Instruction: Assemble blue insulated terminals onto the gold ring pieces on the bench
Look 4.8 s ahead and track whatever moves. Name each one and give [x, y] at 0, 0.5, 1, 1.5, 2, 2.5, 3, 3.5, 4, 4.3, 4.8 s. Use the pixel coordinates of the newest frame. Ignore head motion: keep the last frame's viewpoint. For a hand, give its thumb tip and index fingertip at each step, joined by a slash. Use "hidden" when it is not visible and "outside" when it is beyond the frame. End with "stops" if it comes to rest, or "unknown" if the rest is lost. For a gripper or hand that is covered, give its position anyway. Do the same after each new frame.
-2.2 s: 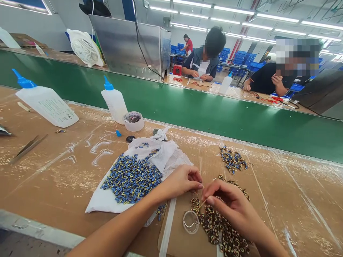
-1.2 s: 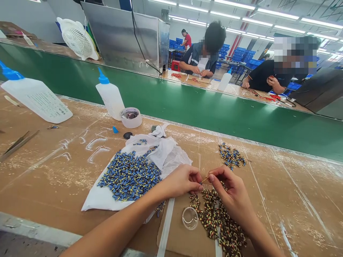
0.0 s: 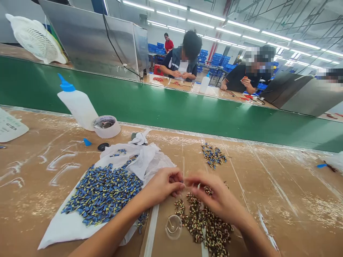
small blue terminal: [184, 185] [184, 182] [183, 180] [183, 178] [182, 174] [184, 176] [186, 176] [185, 180] [186, 181] [186, 177] [181, 175]
small gold ring piece: hidden hidden hidden [193, 168] [190, 170] [188, 173] [189, 173] [189, 177] [188, 179] [189, 175] [183, 173]
left hand: [185, 186]/[185, 186] [185, 185]/[183, 184] [185, 181]/[182, 182] [184, 179]/[183, 180] [183, 177]/[185, 178] [184, 178]/[182, 182] [183, 177]/[185, 184] [181, 179]/[182, 187] [183, 182]/[184, 189] [187, 179]/[188, 184] [183, 177]/[181, 186]
right hand: [195, 189]/[186, 181] [202, 171]/[198, 173] [205, 170]/[201, 174] [194, 170]/[191, 169] [191, 170]/[189, 171] [189, 175]/[189, 175] [189, 176]/[189, 178] [189, 180]/[192, 185] [189, 181]/[192, 187] [190, 177]/[188, 179] [186, 175]/[186, 176]

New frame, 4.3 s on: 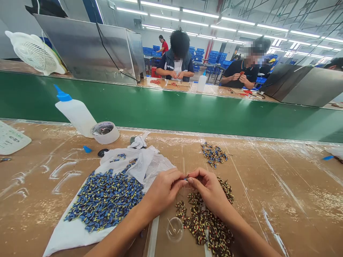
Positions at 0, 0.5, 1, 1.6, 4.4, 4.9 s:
left hand: [186, 181]/[188, 185] [182, 179]/[181, 188] [181, 177]/[176, 187] [179, 181]/[178, 190] unknown
right hand: [189, 179]/[187, 181] [185, 177]/[185, 177] [183, 175]/[184, 177] [183, 181]/[184, 184] [181, 176]/[184, 179] [183, 176]/[184, 179]

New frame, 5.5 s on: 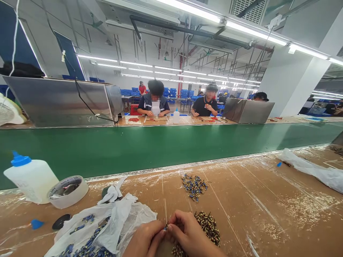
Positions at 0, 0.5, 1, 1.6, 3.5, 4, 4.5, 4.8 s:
small blue terminal: [165, 228] [166, 231] [165, 230] [167, 229] [201, 177] hidden hidden hidden
small gold ring piece: [167, 226] [167, 228] [167, 228] [169, 226] [201, 175] hidden hidden hidden
right hand: [169, 227]/[170, 231] [172, 233]/[172, 237] [171, 231]/[172, 236] [170, 228]/[172, 232] [202, 177]/[200, 178] [223, 181]/[219, 178] [277, 212]/[273, 201] [278, 211]/[279, 213]

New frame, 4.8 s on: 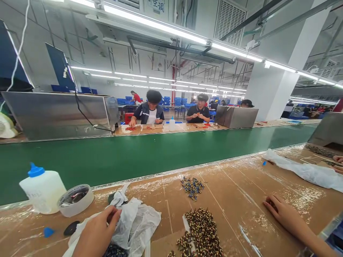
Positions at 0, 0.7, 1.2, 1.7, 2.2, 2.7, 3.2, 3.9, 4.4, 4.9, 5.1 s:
thin wooden toothpick: hidden outside outside outside outside outside outside outside outside [179, 218] [178, 219]
small blue terminal: [267, 201] [267, 201] [267, 201] [267, 201] [173, 216] [173, 221] [176, 229] [178, 227] [179, 227] [184, 231] [184, 231]
small gold ring piece: hidden hidden [176, 209] [179, 209] [177, 213] [175, 216] [176, 217] stops
left hand: [120, 211]/[118, 221] [133, 209]/[131, 219] [153, 215]/[153, 226] [164, 223]/[167, 224] [171, 216]/[173, 216] [172, 217]/[172, 222] [176, 225]/[174, 227] [175, 228]/[176, 228] [175, 227]/[176, 227] [179, 231]/[180, 230] [179, 232]/[179, 231]
right hand: [264, 203]/[266, 205] [204, 198]/[208, 205] [179, 211]/[173, 214] [181, 209]/[177, 210] [180, 214]/[176, 216] [177, 215]/[173, 214] [175, 221]/[173, 223] outside outside [184, 211]/[183, 213] [183, 212]/[182, 215]

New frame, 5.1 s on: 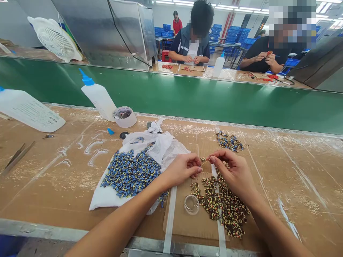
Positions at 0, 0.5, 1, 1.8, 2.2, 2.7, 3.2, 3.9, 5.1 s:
thin wooden toothpick: [205, 161] [203, 163] [203, 163] [188, 200] stops
small blue terminal: [202, 167] [201, 168] [202, 167] [194, 158] [192, 154] [191, 154] [198, 159] [198, 162] [201, 162]
left hand: [202, 170]/[202, 169] [202, 171]/[201, 171] [201, 171]/[202, 171] [196, 159]/[195, 160] [193, 156]/[192, 155] [192, 155]/[193, 155] [197, 161]/[200, 163] [197, 163]/[198, 168] [200, 164]/[200, 171]
right hand: [213, 159]/[211, 160] [209, 161]/[207, 162] [208, 163]/[205, 165] [195, 201]/[190, 201] [210, 160]/[205, 158] [205, 161]/[205, 163] [205, 157]/[204, 156] [202, 162]/[201, 165] [206, 162]/[203, 163]

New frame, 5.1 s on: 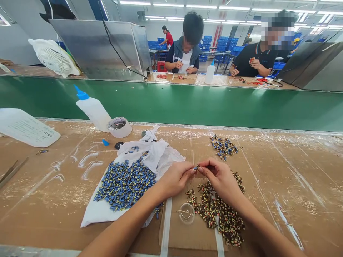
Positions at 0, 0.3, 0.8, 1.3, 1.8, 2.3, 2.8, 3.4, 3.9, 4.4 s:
left hand: [194, 171]/[196, 178] [192, 169]/[193, 180] [193, 173]/[190, 182] [191, 175]/[191, 182] [193, 171]/[191, 180] [193, 171]/[191, 181] [193, 173]/[193, 183] [194, 176]/[194, 184] [198, 175]/[195, 191] [199, 173]/[198, 190]
right hand: [200, 168]/[197, 169] [200, 167]/[197, 165] [198, 170]/[197, 173] [197, 171]/[198, 178] [197, 168]/[197, 173] [196, 168]/[196, 171] [196, 169]/[196, 173] [196, 172]/[197, 179] [202, 170]/[196, 167] [200, 171]/[198, 172]

